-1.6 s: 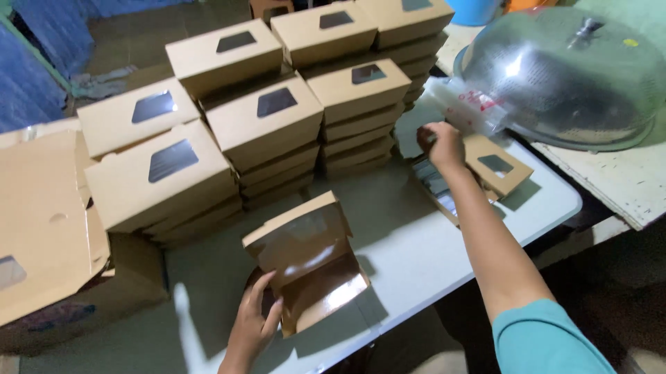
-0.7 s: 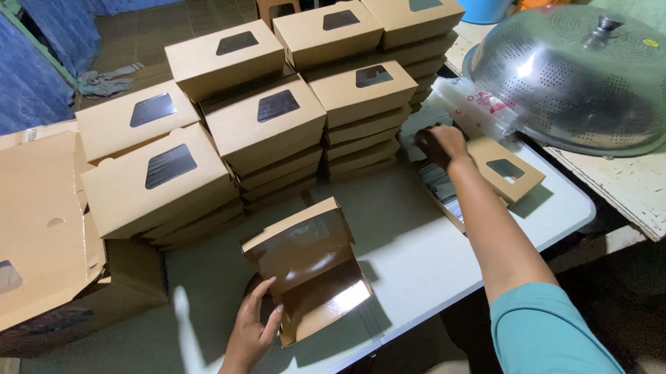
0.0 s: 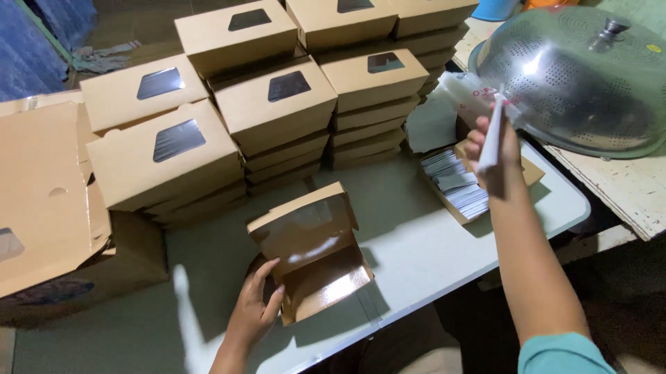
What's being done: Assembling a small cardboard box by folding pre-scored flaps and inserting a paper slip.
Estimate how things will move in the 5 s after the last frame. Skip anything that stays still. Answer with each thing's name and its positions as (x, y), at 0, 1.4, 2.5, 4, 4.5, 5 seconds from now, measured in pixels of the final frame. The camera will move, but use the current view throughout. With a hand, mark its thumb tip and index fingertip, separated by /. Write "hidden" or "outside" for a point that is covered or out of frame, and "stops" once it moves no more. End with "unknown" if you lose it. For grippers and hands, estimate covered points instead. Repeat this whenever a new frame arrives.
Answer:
folded white paper napkin: (491, 135) (304, 293) (318, 284) stops
right hand: (497, 108)/(488, 108) (322, 305)/(319, 292) (466, 182)/(460, 176) (330, 292)/(334, 288) (327, 274)/(325, 273) (472, 190)/(469, 189)

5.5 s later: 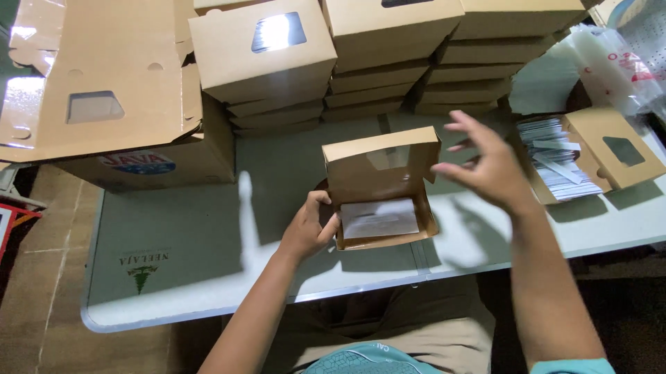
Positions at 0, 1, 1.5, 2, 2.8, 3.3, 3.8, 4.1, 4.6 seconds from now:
small cardboard box with window: (381, 190) (384, 219) (377, 219) (374, 218) (378, 208) (371, 201) (373, 195) stops
left hand: (335, 218)/(329, 204) (328, 249)/(343, 188) (330, 263)/(335, 211) (334, 259)/(336, 212) (373, 244)/(388, 210) (411, 232)/(426, 209) (414, 222)/(426, 203) (380, 235)/(400, 209) (328, 222)/(328, 212)
right hand: (440, 166)/(456, 113) (437, 219)/(430, 211) (431, 231)/(421, 222) (412, 250)/(418, 228) (412, 240)/(412, 222) (416, 230)/(411, 208) (414, 232)/(416, 216) (409, 238)/(412, 221) (378, 226)/(367, 202)

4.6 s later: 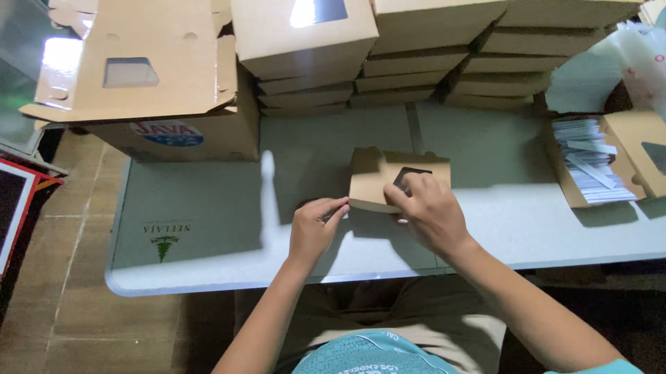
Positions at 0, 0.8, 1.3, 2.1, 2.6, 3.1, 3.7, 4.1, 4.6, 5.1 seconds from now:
small cardboard box with window: (399, 182) (397, 189) (396, 187) (402, 187) (402, 187) (402, 185) (404, 195) (403, 202) (405, 206) (405, 208)
left hand: (348, 208)/(349, 198) (345, 216)/(334, 176) (346, 214)/(347, 199) (352, 214)/(355, 208) (353, 211)/(351, 207) (365, 212)/(344, 199) (377, 209)/(358, 168) (368, 225)/(374, 163) (381, 217)/(368, 175) (363, 246)/(376, 176)
right hand: (397, 216)/(390, 191) (377, 224)/(378, 194) (374, 223)/(378, 197) (379, 222)/(382, 197) (378, 221)/(383, 198) (379, 229)/(381, 197) (436, 188)/(450, 155) (431, 185)/(431, 172) (428, 192)/(428, 166) (436, 248)/(429, 187)

